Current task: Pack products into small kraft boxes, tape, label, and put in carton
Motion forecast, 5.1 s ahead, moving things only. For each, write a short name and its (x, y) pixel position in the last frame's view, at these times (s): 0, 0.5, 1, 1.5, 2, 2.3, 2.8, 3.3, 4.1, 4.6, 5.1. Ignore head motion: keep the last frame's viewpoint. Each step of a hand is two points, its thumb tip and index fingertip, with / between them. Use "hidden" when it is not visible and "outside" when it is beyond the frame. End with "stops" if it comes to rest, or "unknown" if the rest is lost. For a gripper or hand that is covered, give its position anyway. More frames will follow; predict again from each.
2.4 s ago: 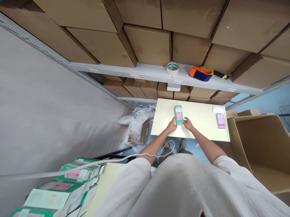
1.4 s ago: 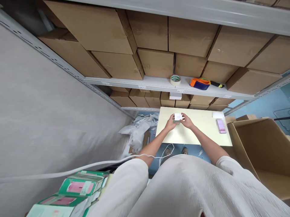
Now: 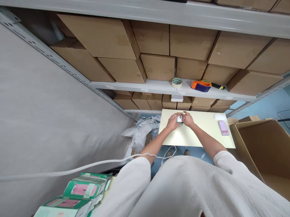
green and pink product box: (180, 121) (180, 121) (178, 121) (176, 121) (176, 121) (176, 122) (179, 125) (184, 131) stops
mint green bottle: hidden (179, 120) (179, 120) (179, 120) (178, 119) (178, 117) (182, 113) (182, 115) (184, 114) (184, 114) (185, 116)
left hand: (179, 123)/(180, 115) (178, 123)/(182, 119) (176, 121)/(177, 119) (176, 122)/(177, 118) (178, 123)/(179, 117) (177, 123)/(179, 112) (180, 123)/(179, 111) (183, 118)/(181, 112) (186, 118)/(182, 112) (186, 115)/(184, 111) (188, 119)/(185, 112)
right hand: (182, 117)/(181, 115) (185, 117)/(183, 113) (183, 117)/(179, 117) (180, 119)/(180, 119) (180, 120)/(180, 117) (180, 118)/(181, 114) (186, 108)/(188, 104) (185, 104)/(185, 102) stops

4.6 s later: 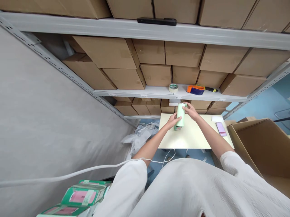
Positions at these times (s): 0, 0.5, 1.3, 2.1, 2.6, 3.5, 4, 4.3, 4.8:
left hand: (182, 117)/(181, 113) (185, 119)/(181, 113) (184, 119)/(181, 114) (179, 108)/(181, 112) (177, 106)/(180, 112) (181, 117)/(179, 109) (177, 115)/(178, 110) (176, 118)/(177, 116) (173, 123)/(175, 120)
right hand: (182, 106)/(183, 102) (181, 108)/(182, 104) (182, 107)/(183, 104) (181, 108)/(180, 106) (181, 109)/(180, 108) (179, 115)/(179, 107) (181, 115)/(181, 105) (181, 117)/(180, 108) (182, 120)/(178, 112)

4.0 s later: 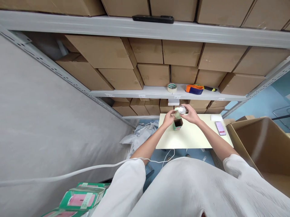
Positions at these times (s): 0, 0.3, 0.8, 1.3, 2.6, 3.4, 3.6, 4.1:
mint green bottle: (179, 113) (178, 116) (177, 119) (177, 121) (178, 122) hidden hidden hidden
left hand: (176, 115)/(177, 111) (175, 119)/(176, 116) (172, 123)/(174, 120) (171, 123)/(174, 120) (173, 121)/(172, 118) (173, 120)/(174, 119) (175, 124)/(175, 120) (174, 124)/(175, 120)
right hand: (180, 115)/(180, 105) (180, 117)/(178, 108) (181, 120)/(177, 112) (177, 124)/(175, 119) (183, 119)/(183, 117) (181, 120)/(179, 118) (180, 122)/(179, 119) (179, 125)/(179, 121)

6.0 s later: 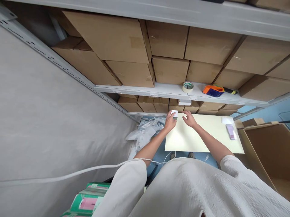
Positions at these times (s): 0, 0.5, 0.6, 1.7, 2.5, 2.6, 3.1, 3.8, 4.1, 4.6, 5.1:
orange and blue tape dispenser: (213, 91) (213, 91) (213, 91) (224, 133) (225, 138) (225, 138) (227, 137) (230, 139) stops
left hand: (175, 120)/(176, 114) (192, 128)/(195, 124) (194, 129)/(196, 125) (210, 145)/(213, 142) (217, 144)/(219, 141) (217, 144)/(219, 141) (219, 147)/(220, 143) (216, 174)/(216, 168) (212, 192)/(211, 184) outside outside
right hand: (183, 117)/(181, 113) (219, 98)/(218, 93) (218, 97)/(217, 91) (225, 139)/(226, 138) (226, 144)/(226, 142) (226, 144)/(226, 141) (231, 142)/(230, 142) (228, 161)/(225, 160) (220, 172)/(216, 172) outside outside

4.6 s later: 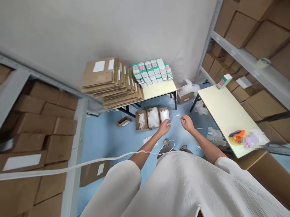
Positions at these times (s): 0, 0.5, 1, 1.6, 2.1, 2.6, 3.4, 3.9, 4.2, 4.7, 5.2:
small kraft box with white labels: (99, 72) (99, 72) (99, 72) (99, 72) (102, 74) (101, 73) (121, 65) (176, 82) (203, 93) (220, 105) (224, 105)
left hand: (170, 125)/(172, 120) (139, 127)/(141, 121) (117, 116)/(118, 110) (98, 88)/(99, 83) (94, 85)/(96, 80) (88, 82)/(94, 80) (105, 75)/(112, 70) (166, 86)/(172, 85) (195, 96)/(202, 97) (213, 104)/(220, 108) (216, 103)/(220, 106)
right hand: (182, 119)/(180, 120) (150, 118)/(149, 118) (124, 101)/(123, 101) (105, 84)/(102, 79) (103, 81)/(102, 77) (100, 81)/(101, 76) (116, 76)/(111, 68) (173, 89)/(172, 85) (202, 100)/(201, 96) (220, 111)/(220, 107) (219, 109)/(221, 106)

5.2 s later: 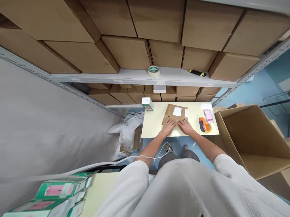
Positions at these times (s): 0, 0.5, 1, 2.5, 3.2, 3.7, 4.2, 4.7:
small kraft box with white labels: (175, 115) (175, 115) (176, 115) (176, 116) (175, 110) stops
left hand: (172, 127)/(177, 123) (174, 129)/(177, 124) (171, 128)/(174, 122) (168, 119)/(166, 116) (165, 110)/(161, 107) (165, 108)/(163, 103) (165, 109)/(167, 110) (167, 114)/(164, 106)
right hand: (179, 127)/(177, 123) (180, 118)/(178, 114) (179, 122)/(179, 116) (184, 115)/(185, 114) (187, 108)/(188, 107) (189, 107)/(186, 109) (186, 109)/(185, 111) (188, 107)/(185, 111)

